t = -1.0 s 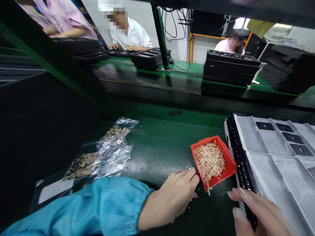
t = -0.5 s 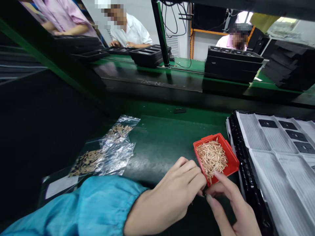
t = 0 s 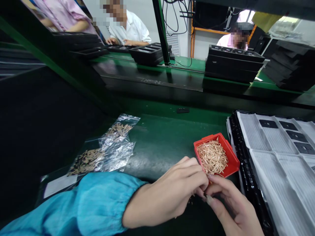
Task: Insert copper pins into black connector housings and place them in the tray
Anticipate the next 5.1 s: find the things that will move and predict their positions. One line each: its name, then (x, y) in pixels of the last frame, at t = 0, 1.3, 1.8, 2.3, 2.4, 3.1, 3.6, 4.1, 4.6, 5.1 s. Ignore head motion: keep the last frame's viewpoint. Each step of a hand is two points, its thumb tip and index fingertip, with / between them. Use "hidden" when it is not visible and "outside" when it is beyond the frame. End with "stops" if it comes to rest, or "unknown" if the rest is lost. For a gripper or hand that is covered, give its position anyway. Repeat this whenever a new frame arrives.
black connector housing: (268, 124) (268, 124) (268, 124) (269, 123) (269, 122) (270, 120) (223, 171) (227, 174) (229, 175) (228, 167)
small copper pin: (205, 195) hidden (233, 174) (234, 181) (230, 182) (234, 181) (232, 175) (232, 172) hidden hidden
right hand: (212, 195)/(206, 179) (219, 175)/(222, 156) (239, 175)/(231, 165) (243, 178)/(234, 170) (241, 178)/(232, 172) (243, 187)/(240, 177) (240, 176)/(247, 170) (241, 173)/(246, 172) (237, 177)/(245, 172) (228, 173)/(243, 164)

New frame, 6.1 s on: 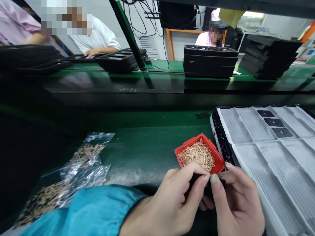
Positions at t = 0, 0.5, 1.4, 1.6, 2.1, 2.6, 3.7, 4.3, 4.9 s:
black connector housing: (205, 184) (205, 182) (214, 202) (213, 203) (212, 199) hidden (165, 120) stops
left hand: (211, 175)/(210, 186) (204, 177)/(208, 185) (201, 224)/(211, 205) (201, 215)/(211, 205) (205, 214)/(209, 210) (200, 156)/(199, 167) (167, 171)/(171, 175) (159, 180)/(169, 184) (165, 178)/(173, 188)
right hand: (217, 176)/(226, 167) (217, 183)/(213, 180) (219, 195)/(222, 194) (201, 193)/(216, 178) (225, 197)/(216, 201) (216, 190)/(222, 180) (199, 186)/(194, 177) (189, 191)/(178, 179) (190, 191)/(184, 175)

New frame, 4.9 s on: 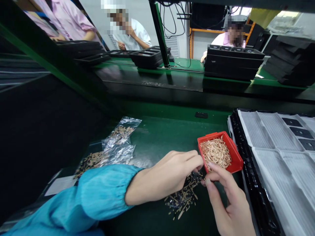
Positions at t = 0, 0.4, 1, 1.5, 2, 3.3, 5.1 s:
black connector housing: (301, 132) (301, 132) (301, 132) (301, 132) (301, 132) (301, 132) (248, 178)
small copper pin: (203, 178) (204, 179) (206, 179) (208, 182) (210, 181) hidden hidden
left hand: (187, 165)/(195, 175) (189, 164)/(202, 176) (188, 168)/(199, 180) (188, 183)/(201, 189) (202, 192)/(202, 192) (256, 209)/(250, 165) (268, 185)/(271, 184)

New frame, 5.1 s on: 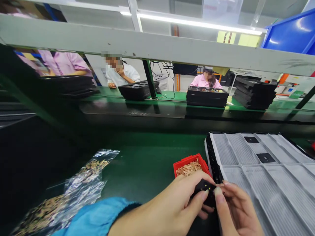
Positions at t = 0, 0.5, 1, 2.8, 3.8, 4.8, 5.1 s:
black connector housing: (206, 192) (206, 193) (204, 183) (207, 221) (205, 213) (207, 213) (209, 218)
left hand: (212, 192)/(218, 192) (212, 190)/(219, 194) (208, 171)/(206, 185) (200, 232)/outside (199, 220)/(205, 222) (192, 228)/(201, 235) unknown

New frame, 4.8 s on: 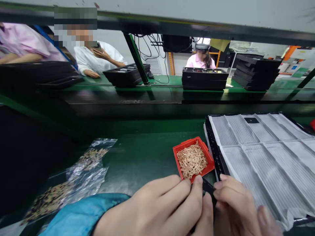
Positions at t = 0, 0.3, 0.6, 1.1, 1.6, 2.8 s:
black connector housing: (209, 191) (211, 195) (213, 194) (206, 185) (179, 121) (170, 125)
right hand: (221, 199)/(212, 196) (225, 197)/(217, 198) (228, 198)/(216, 200) (221, 178)/(242, 155) (206, 171)/(210, 156) (183, 180)/(182, 167)

